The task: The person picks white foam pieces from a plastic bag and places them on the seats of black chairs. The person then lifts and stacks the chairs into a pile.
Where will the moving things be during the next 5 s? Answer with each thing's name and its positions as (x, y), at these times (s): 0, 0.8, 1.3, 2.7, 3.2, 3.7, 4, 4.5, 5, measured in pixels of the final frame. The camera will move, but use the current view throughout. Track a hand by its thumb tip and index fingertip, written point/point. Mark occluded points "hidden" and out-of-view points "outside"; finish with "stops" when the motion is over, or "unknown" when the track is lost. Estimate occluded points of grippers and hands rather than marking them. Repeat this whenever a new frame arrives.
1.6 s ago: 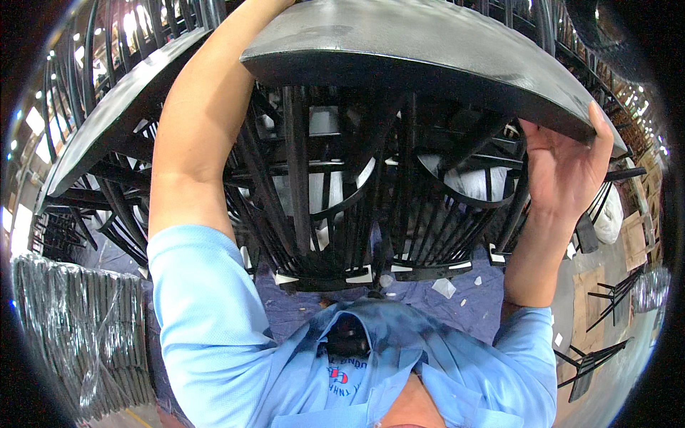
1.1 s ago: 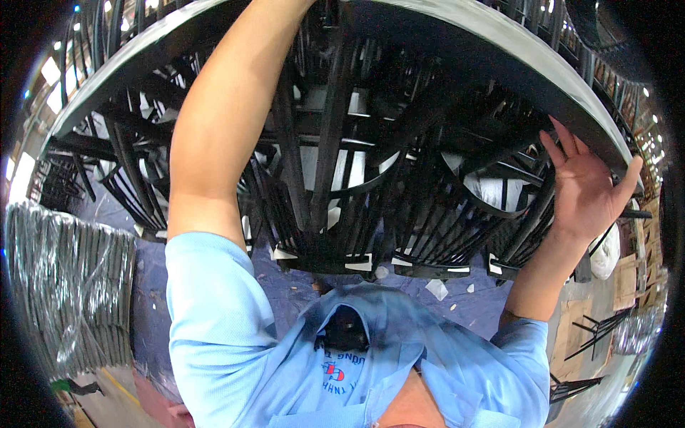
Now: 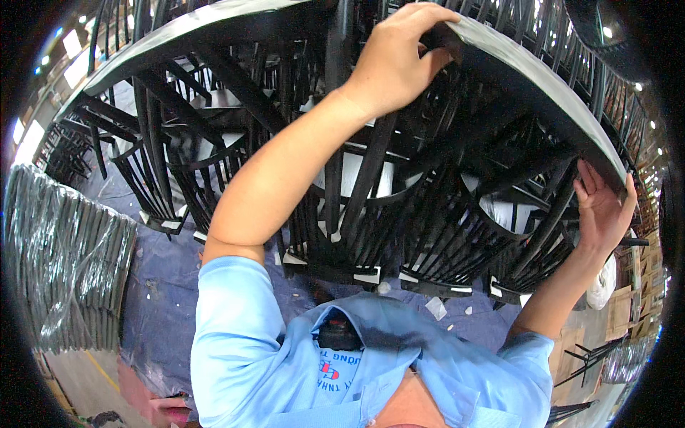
black spindle-back chair: (503, 102) (540, 113) stops
black spindle-back chair: (565, 413) (565, 413) (565, 413) (565, 413) (565, 413) (560, 419) (558, 419) (548, 414) (573, 402)
left hand: (442, 47)/(460, 15) (461, 280)/(469, 275) (423, 315)/(420, 310) (534, 387)/(532, 386) (555, 415)/(555, 408) (558, 416)/(556, 412) (555, 413)/(555, 413) (557, 414)/(558, 413) (589, 407)/(588, 408)
right hand: (628, 180)/(605, 154) (446, 268)/(436, 268) (527, 372)/(519, 361) outside outside outside outside outside (558, 427)/(554, 422)

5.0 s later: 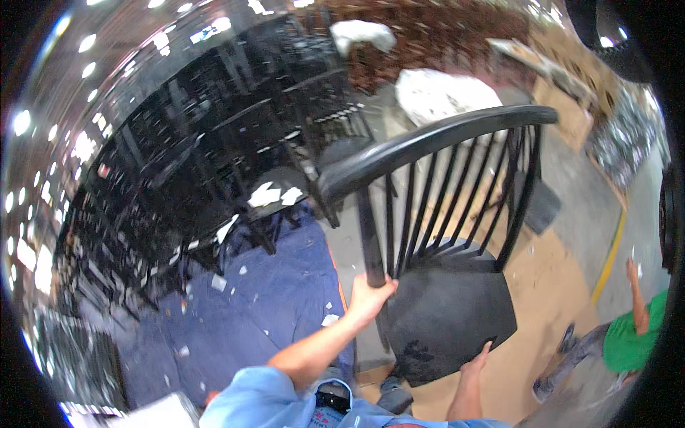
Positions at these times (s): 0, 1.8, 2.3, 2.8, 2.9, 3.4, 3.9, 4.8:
black spindle-back chair: (444, 284) (84, 169) (82, 176) (85, 167) (76, 176) (92, 162) (104, 160) (112, 163)
right hand: (492, 341)/(479, 334) (73, 163)/(69, 148) (67, 186)/(60, 179) (70, 172)/(64, 171) (73, 168)/(68, 165) (82, 162)/(82, 157) (88, 159)/(89, 158) (93, 161)/(94, 161)

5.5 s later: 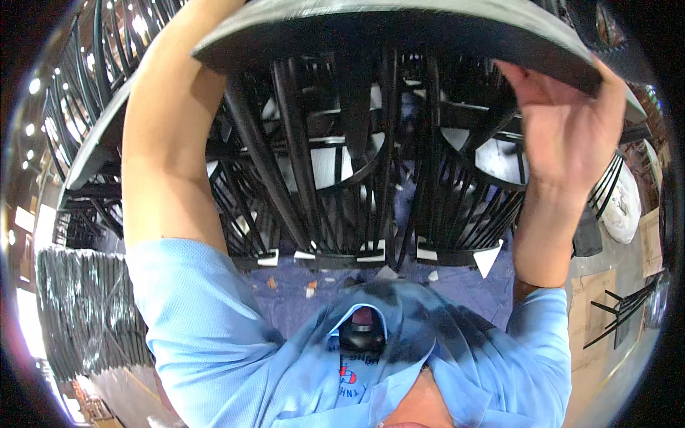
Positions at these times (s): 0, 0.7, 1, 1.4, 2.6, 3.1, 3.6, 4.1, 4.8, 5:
black spindle-back chair: (391, 43) (391, 41) (416, 34) (414, 30) (479, 41) (479, 41) hidden hidden hidden hidden
left hand: outside outside outside outside (487, 314)/(495, 310) (474, 303)/(470, 294) (503, 285)/(498, 284) (571, 269)/(568, 267) (525, 252)/(518, 252) (523, 239)/(513, 230)
right hand: (604, 71)/(562, 25) (625, 91)/(589, 34) (596, 48)/(558, 17) (598, 48)/(545, 12) (443, 286)/(424, 294) (554, 377)/(550, 366) (498, 388)/(496, 389) (548, 352)/(544, 353) (573, 248)/(575, 249) (557, 253)/(561, 250)

